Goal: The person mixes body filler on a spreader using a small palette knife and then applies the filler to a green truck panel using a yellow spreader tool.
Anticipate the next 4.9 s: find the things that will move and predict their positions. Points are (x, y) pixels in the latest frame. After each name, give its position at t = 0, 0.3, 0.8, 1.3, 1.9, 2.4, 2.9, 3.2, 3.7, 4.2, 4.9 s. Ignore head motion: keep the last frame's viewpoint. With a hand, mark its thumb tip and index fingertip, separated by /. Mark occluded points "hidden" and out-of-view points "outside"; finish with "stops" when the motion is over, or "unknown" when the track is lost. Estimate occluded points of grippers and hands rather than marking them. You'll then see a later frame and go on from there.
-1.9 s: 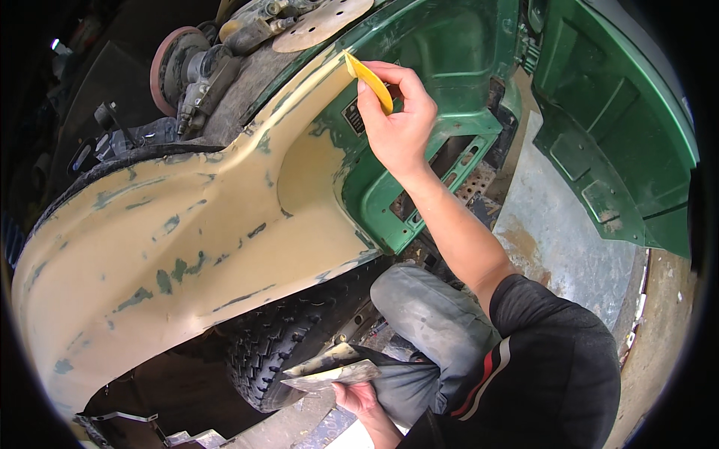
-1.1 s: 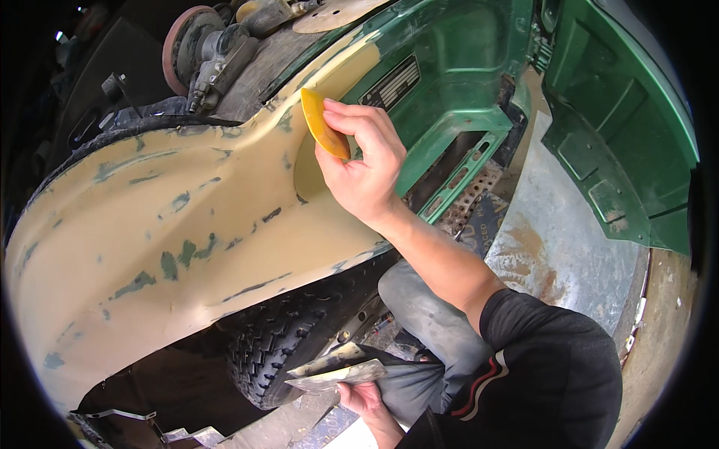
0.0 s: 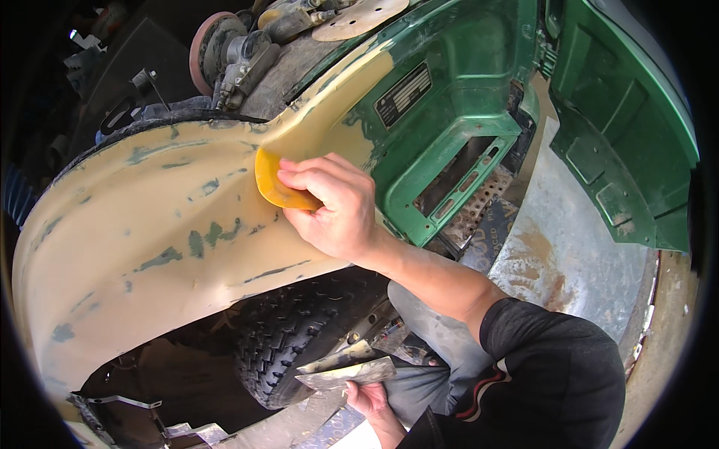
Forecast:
yellow plastic spreader: (277, 185) (284, 198) (334, 162) (423, 87) (420, 98) (414, 66) (398, 81) (361, 113) (353, 141) (408, 78) (410, 83)
right hand: (291, 196)/(288, 177) (291, 211)/(285, 196) (333, 167)/(336, 157) (418, 91)/(425, 84) (414, 101)/(422, 90) (407, 70)/(411, 58) (391, 84)/(395, 71) (357, 118)/(360, 101) (351, 143)/(356, 130) (404, 77)/(408, 68) (405, 84)/(411, 77)

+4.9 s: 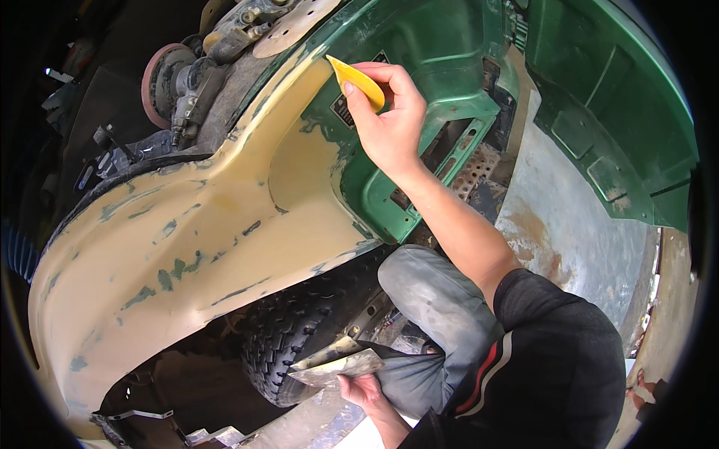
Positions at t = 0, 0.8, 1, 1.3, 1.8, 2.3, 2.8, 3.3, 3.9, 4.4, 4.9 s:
yellow plastic spreader: (356, 83) (345, 99) (338, 102) (331, 107) (316, 126) (293, 154) (284, 171) (285, 199) (340, 165) (358, 178) (350, 183)
metal filler scraper blades: (336, 364) (333, 386) (334, 387) (335, 387) (334, 386) (335, 390) (336, 389) (336, 388) (332, 390) (312, 394) (349, 414)
left hand: (339, 376)/(332, 358) (334, 399)/(329, 380) (334, 400)/(329, 381) (335, 398)/(330, 379) (335, 398)/(331, 378) (338, 402)/(332, 384) (338, 402)/(332, 382) (339, 401)/(333, 380) (325, 401)/(324, 383) (308, 409)/(304, 389) (342, 428)/(333, 408)
right hand: (352, 84)/(357, 76) (338, 103)/(352, 98) (334, 104)/(347, 100) (331, 108)/(342, 104) (318, 126)/(328, 123) (293, 157)/(307, 155) (289, 172)/(299, 171) (293, 197)/(298, 195) (344, 167)/(347, 154) (366, 175)/(363, 162) (356, 190)/(351, 173)

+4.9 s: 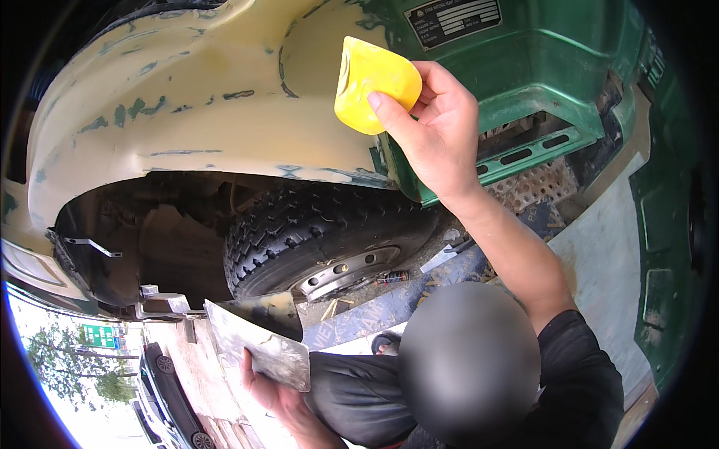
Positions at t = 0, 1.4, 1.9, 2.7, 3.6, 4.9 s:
yellow plastic spreader: (375, 85) (291, 72) (274, 70) (272, 67) (250, 77) (251, 52)
metal filler scraper blades: (261, 342) (272, 310) (277, 302) (276, 302) (275, 300) (284, 298)
left hand: (244, 351)/(251, 327) (260, 320)/(267, 303) (260, 311)/(271, 290) (263, 305)/(270, 294) (261, 302)/(268, 297) (266, 308)/(282, 289)
right hand: (378, 96)/(384, 76) (310, 78)/(291, 75) (298, 87)/(272, 75) (298, 85)/(269, 68) (265, 85)/(256, 77) (259, 58)/(252, 49)

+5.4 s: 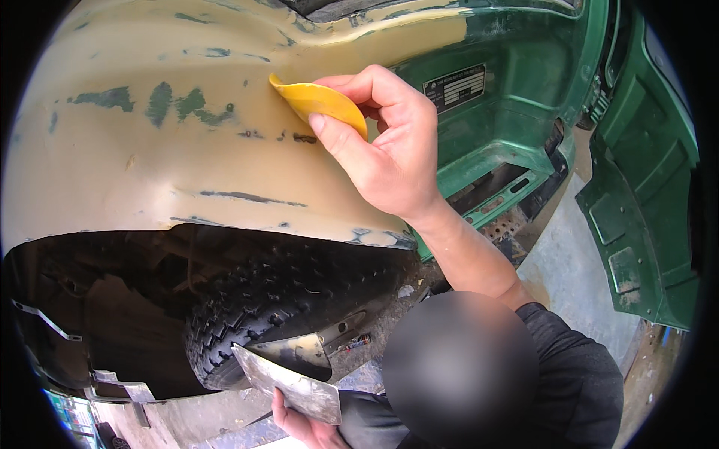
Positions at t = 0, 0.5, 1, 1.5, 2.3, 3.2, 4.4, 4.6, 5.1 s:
yellow plastic spreader: (322, 106) (303, 266) (275, 328) (305, 345) (315, 317) (290, 359) (358, 93) (356, 90) (500, 70)
metal filler scraper blades: (289, 379) (261, 388) (257, 378) (254, 379) (248, 385) (278, 425) (278, 390) stops
left hand: (272, 392)/(278, 369) (240, 410)/(237, 378) (234, 400)/(234, 373) (230, 400)/(231, 373) (232, 406)/(228, 385) (299, 430)/(243, 436) (261, 402)/(271, 380) (260, 397)/(271, 377) (264, 390)/(275, 373)
right hand: (316, 118)/(318, 108) (326, 285)/(326, 225) (294, 340)/(284, 311) (311, 351)/(299, 341) (318, 318)/(314, 306) (296, 355)/(280, 345) (352, 98)/(362, 87) (352, 91)/(363, 81) (494, 56)/(503, 60)

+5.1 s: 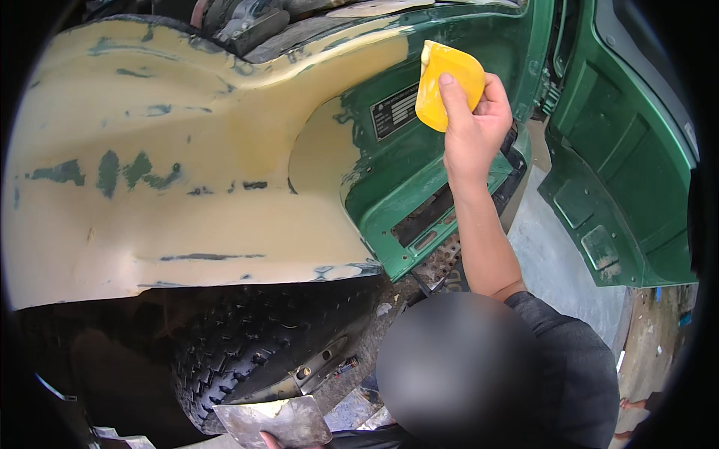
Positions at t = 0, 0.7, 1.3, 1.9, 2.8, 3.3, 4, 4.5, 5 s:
yellow plastic spreader: (448, 85) (427, 62) (385, 72) (330, 97) (255, 141) (258, 153) (237, 202) (318, 216) (318, 169)
right hand: (441, 73)/(450, 75) (424, 59)/(429, 51) (378, 76)/(390, 68) (328, 110)/(340, 96) (268, 157)/(269, 135) (257, 153)/(258, 141) (256, 208)/(257, 200) (318, 214)/(321, 195) (320, 175)/(331, 164)

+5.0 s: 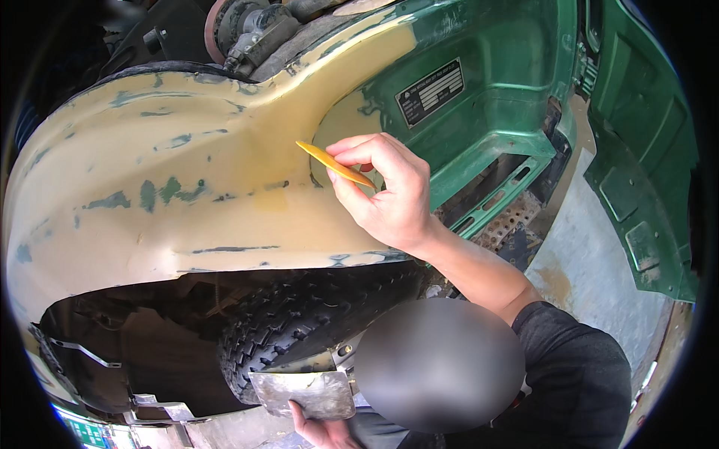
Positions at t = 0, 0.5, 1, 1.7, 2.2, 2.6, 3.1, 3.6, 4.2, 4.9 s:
yellow plastic spreader: (335, 165) (324, 164) (334, 255) (275, 371) (298, 354) (296, 369) (294, 381) (310, 376) (359, 162) (317, 165)
metal filler scraper blades: (302, 393) (304, 395) (288, 393) (280, 388) (260, 404) (255, 420) (298, 429) (271, 430) (259, 417) (262, 411)
left hand: (288, 395)/(298, 377) (286, 397)/(297, 380) (272, 410)/(275, 383) (259, 407)/(263, 382) (247, 424)/(245, 402) (258, 436)/(246, 422) (304, 434)/(265, 434) (283, 448)/(251, 443) (263, 430)/(262, 424) (265, 425)/(264, 420)
right hand: (339, 169)/(346, 160) (332, 167)/(340, 166) (348, 262)/(365, 219) (286, 382)/(282, 360) (293, 352)/(298, 334) (291, 369)/(296, 354) (291, 381)/(294, 366) (295, 367)/(288, 362) (354, 167)/(365, 162) (323, 174)/(322, 169)

